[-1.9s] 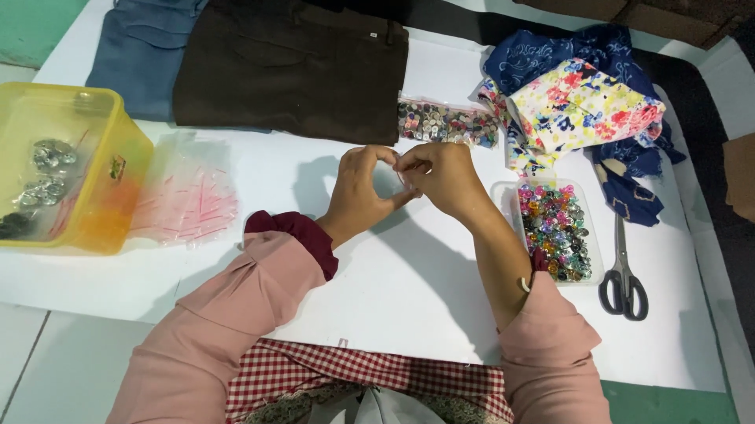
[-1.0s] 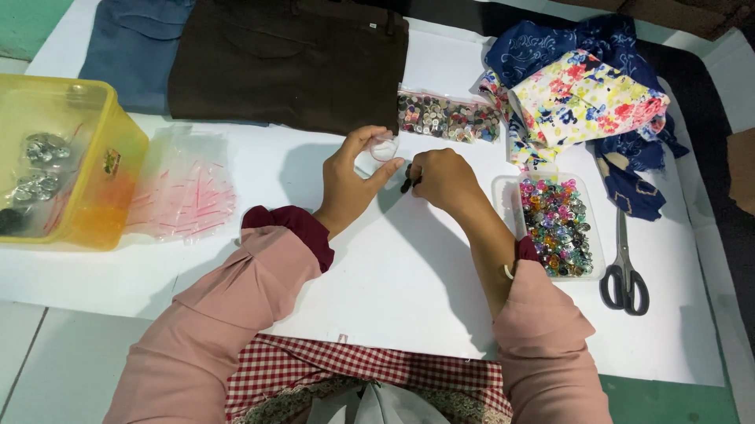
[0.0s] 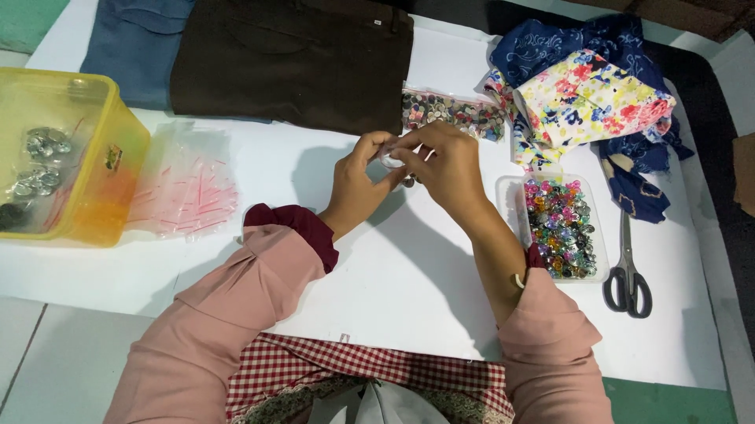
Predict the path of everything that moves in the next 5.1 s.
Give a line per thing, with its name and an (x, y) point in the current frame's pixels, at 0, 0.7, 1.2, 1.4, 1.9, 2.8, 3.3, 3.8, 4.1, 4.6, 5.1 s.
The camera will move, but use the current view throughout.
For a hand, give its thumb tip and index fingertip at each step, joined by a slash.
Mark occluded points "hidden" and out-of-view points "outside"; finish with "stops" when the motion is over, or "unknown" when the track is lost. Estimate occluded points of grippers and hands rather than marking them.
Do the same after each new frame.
dark round buttons: (409, 180) (409, 180) (409, 180) (409, 180) (409, 180) (409, 180) (412, 172) (414, 167) (415, 164) (417, 138) (383, 171)
left hand: (411, 169)/(393, 142) (401, 153)/(382, 129) (413, 169)/(391, 130) (410, 170)/(391, 128) (414, 179)/(398, 138) (409, 172)/(398, 130) (412, 172)/(388, 117) (407, 173)/(399, 137) (406, 169)/(395, 134) (409, 170)/(393, 131) (405, 171)/(390, 125)
right hand: (397, 150)/(394, 142) (408, 183)/(403, 178) (397, 147)/(397, 127) (398, 155)/(400, 135) (411, 157)/(405, 144) (435, 151)/(430, 146) (397, 149)/(397, 142) (417, 164)/(410, 151) (414, 172)/(408, 163) (418, 144)/(414, 125) (389, 166)/(390, 157)

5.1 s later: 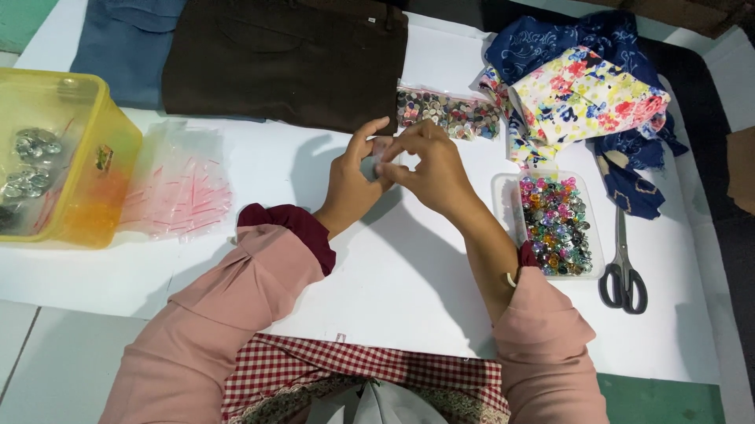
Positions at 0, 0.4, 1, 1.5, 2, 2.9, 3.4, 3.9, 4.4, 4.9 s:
small clear zip bag: (375, 163) (381, 159) (286, 174) outside (0, 172) (112, 154) hidden hidden hidden hidden
dark round buttons: (379, 170) (348, 182) (294, 205) outside outside hidden hidden hidden hidden hidden
left hand: (401, 169)/(385, 123) (391, 177)/(380, 117) (307, 185)/(300, 175) (4, 197)/outside outside (90, 139)/(95, 140) (434, 174)/(439, 172) (536, 206)/(538, 200) (539, 209)/(545, 197) (548, 210)/(562, 193)
right hand: (385, 164)/(386, 155) (397, 164)/(395, 156) (289, 154)/(281, 131) (60, 196)/(12, 189) (56, 176)/(51, 190) (133, 153)/(113, 162) (446, 202)/(444, 192) (585, 214)/(579, 201) (562, 220)/(560, 201) (562, 212)/(566, 196)

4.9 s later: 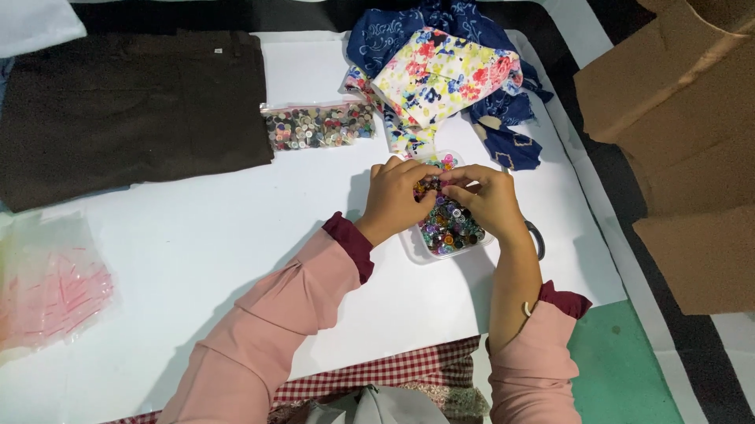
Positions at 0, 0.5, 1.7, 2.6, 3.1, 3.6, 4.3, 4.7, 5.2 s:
pink button: hidden (415, 180) (273, 212) stops
pink button: hidden hidden hidden hidden hidden hidden (337, 179) (262, 216) (276, 212)
pink button: hidden hidden hidden hidden hidden hidden (399, 173) (322, 206) (291, 206)
left hand: (431, 193)/(438, 174) (421, 190)/(419, 173) (271, 214)/(274, 209) (319, 207)/(324, 192) (402, 184)/(400, 180) (403, 180)/(403, 187) (335, 181)/(333, 180) (261, 219)/(259, 216) (277, 221)/(272, 212)
right hand: (442, 192)/(441, 176) (418, 190)/(413, 175) (289, 208)/(283, 202) (338, 189)/(330, 175) (419, 193)/(409, 183) (423, 195)/(417, 183) (405, 175)/(405, 163) (331, 211)/(319, 202) (300, 214)/(289, 200)

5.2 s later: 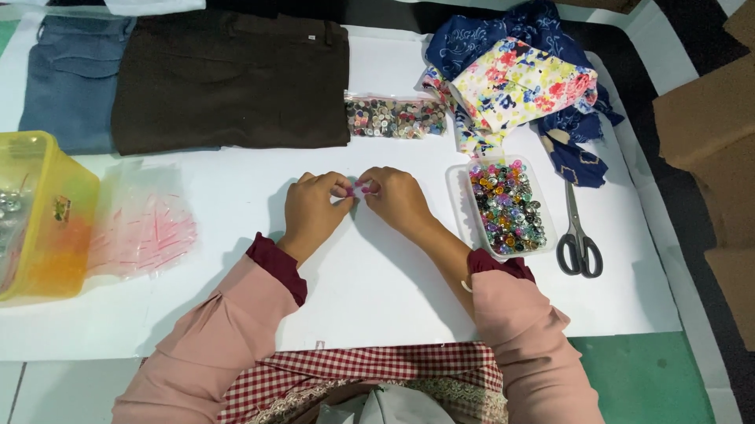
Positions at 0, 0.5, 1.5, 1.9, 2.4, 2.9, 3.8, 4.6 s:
left hand: (350, 199)/(347, 190) (344, 194)/(348, 181) (472, 188)/(476, 183) (476, 181)/(473, 184) (480, 181)/(478, 175) (481, 183)/(480, 178) (492, 182)/(489, 176) (357, 205)/(352, 201)
right hand: (372, 196)/(364, 181) (363, 191)/(359, 178) (520, 183)/(514, 173) (501, 178)/(499, 166) (499, 181)/(502, 175) (501, 182)/(501, 173) (504, 174)/(507, 168) (392, 204)/(390, 198)

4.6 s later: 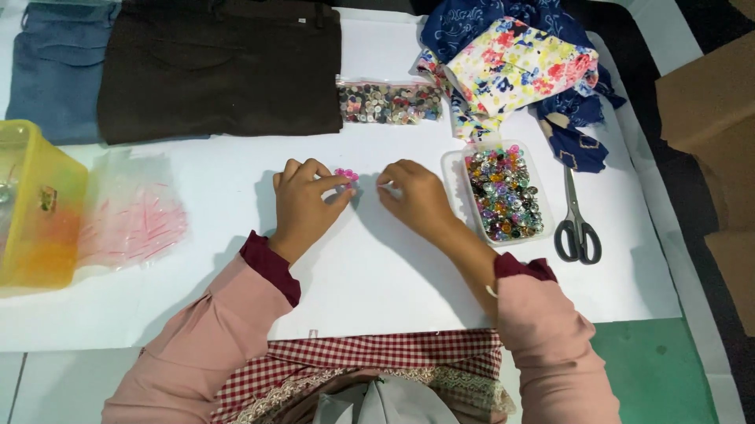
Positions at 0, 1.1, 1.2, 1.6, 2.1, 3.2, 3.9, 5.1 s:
left hand: (349, 190)/(343, 187) (339, 187)/(338, 178) (339, 188)/(339, 178) (334, 170)/(341, 163) (464, 178)/(472, 170) (498, 169)/(496, 165) (502, 168)/(500, 164) (339, 196)/(335, 197)
right hand: (384, 190)/(382, 183) (362, 187)/(354, 171) (366, 183)/(358, 169) (456, 147)/(456, 130) (535, 155)/(538, 142) (517, 166)/(511, 156) (518, 170)/(517, 159) (396, 196)/(396, 188)

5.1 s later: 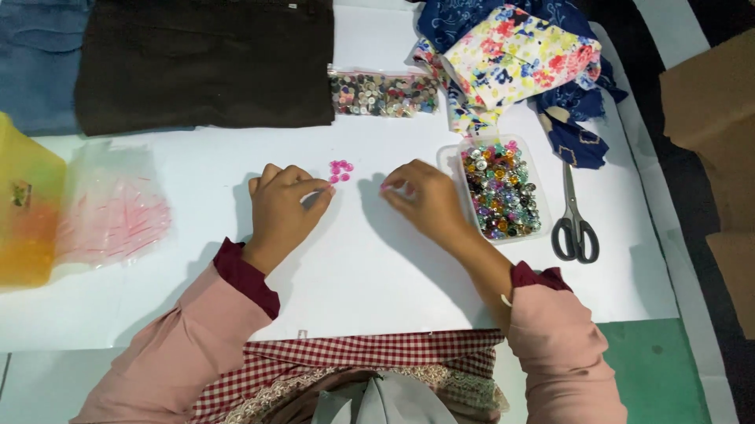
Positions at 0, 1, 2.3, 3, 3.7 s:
pink button: (385, 188) (344, 188) stops
left hand: (327, 192)/(323, 192) (325, 193)/(326, 185) (147, 222)/(132, 189) (115, 244)/outside (114, 234)/(27, 216)
right hand: (387, 192)/(387, 184) (358, 187)/(356, 179) (221, 202)/(204, 196) (104, 230)/(95, 226) (117, 203)/(122, 196)

